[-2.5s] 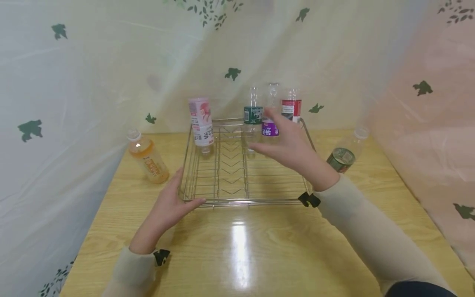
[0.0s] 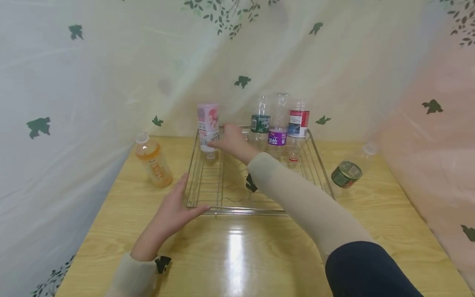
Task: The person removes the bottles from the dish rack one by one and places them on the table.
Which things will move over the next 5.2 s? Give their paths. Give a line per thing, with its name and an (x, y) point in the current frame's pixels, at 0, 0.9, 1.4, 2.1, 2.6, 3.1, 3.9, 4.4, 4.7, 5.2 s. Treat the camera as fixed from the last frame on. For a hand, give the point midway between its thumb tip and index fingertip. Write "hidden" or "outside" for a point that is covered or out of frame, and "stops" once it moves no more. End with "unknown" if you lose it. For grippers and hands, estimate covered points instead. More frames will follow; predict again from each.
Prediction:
pink and white labeled tea bottle: (209, 130) (208, 129) (208, 129) (205, 123) (207, 120) (215, 124) (246, 143) (257, 156) (259, 163) (259, 181)
right hand: (214, 137) (206, 137) (206, 137) (205, 130) (208, 129) (218, 136) (250, 154) (264, 164) (266, 172) (267, 188)

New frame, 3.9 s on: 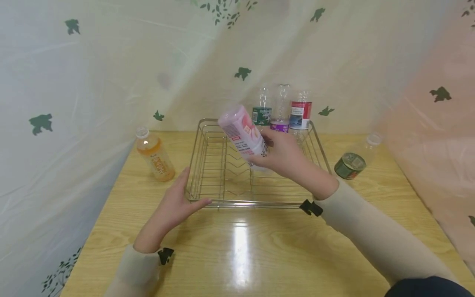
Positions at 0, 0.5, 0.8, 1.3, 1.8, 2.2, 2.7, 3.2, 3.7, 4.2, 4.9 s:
pink and white labeled tea bottle: (246, 137) (258, 150) (260, 157) (261, 175) (264, 192) (263, 197) (265, 199) (258, 195) (233, 185) (187, 174) (160, 179)
left hand: (201, 182) (201, 182) (204, 179) (228, 175) (250, 187) (249, 199) (245, 200) (232, 198) (208, 191) (173, 184) (157, 185)
right hand: (250, 147) (264, 158) (266, 166) (267, 181) (265, 195) (262, 198) (261, 198) (278, 187) (306, 180) (325, 182) (323, 180)

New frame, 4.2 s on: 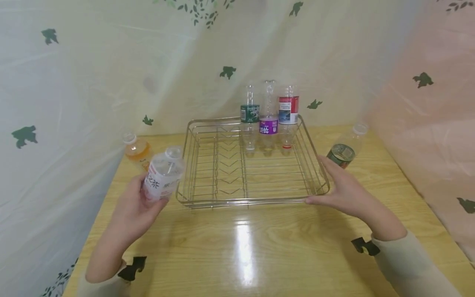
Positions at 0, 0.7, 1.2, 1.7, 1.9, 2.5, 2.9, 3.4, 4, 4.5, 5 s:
pink and white labeled tea bottle: (162, 177) (142, 182) stops
left hand: (162, 187) (148, 189) (149, 189) (151, 189) (146, 185) (132, 175) (129, 163) (155, 148) (196, 133) (221, 118) (238, 117)

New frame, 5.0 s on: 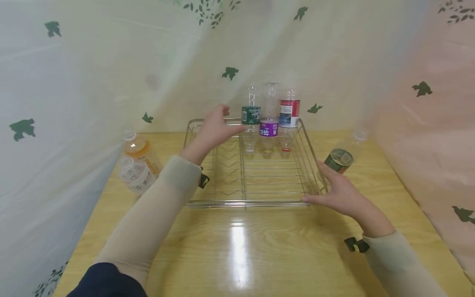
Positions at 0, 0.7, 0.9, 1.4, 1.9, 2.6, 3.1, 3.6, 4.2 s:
clear water bottle with green label: (251, 118) (251, 118) (251, 118) (251, 118) (252, 117) (251, 114) (248, 109) (254, 106) (261, 111)
left hand: (239, 117) (244, 115) (245, 117) (250, 121) (255, 122) (254, 119) (250, 115) (255, 114) (260, 121)

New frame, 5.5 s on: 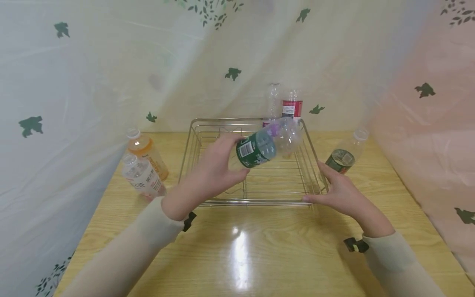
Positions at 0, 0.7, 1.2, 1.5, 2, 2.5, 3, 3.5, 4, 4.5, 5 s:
clear water bottle with green label: (257, 149) (250, 167) (249, 170) (250, 172) (258, 180) (264, 187) (268, 191) (274, 189) (293, 182) (311, 177) (332, 173)
left hand: (248, 157) (241, 171) (239, 173) (240, 173) (248, 179) (253, 184) (257, 187) (254, 182) (228, 176) (211, 179) (198, 180)
right hand: (312, 179) (313, 179) (313, 179) (311, 176) (291, 183) (277, 191) (275, 192) (281, 192) (302, 187) (318, 183) (336, 177)

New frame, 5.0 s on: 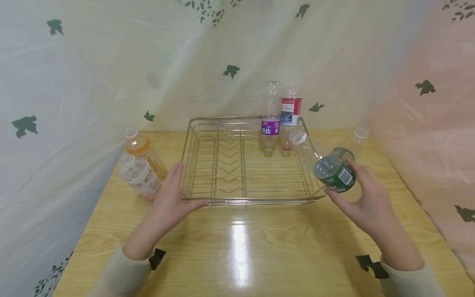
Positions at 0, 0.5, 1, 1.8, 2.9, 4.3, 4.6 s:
clear water bottle with green label: (332, 172) (354, 171) (352, 180) (347, 181) stops
right hand: (336, 176) (346, 177) (344, 182) (341, 185) (369, 164) (357, 139) (343, 138)

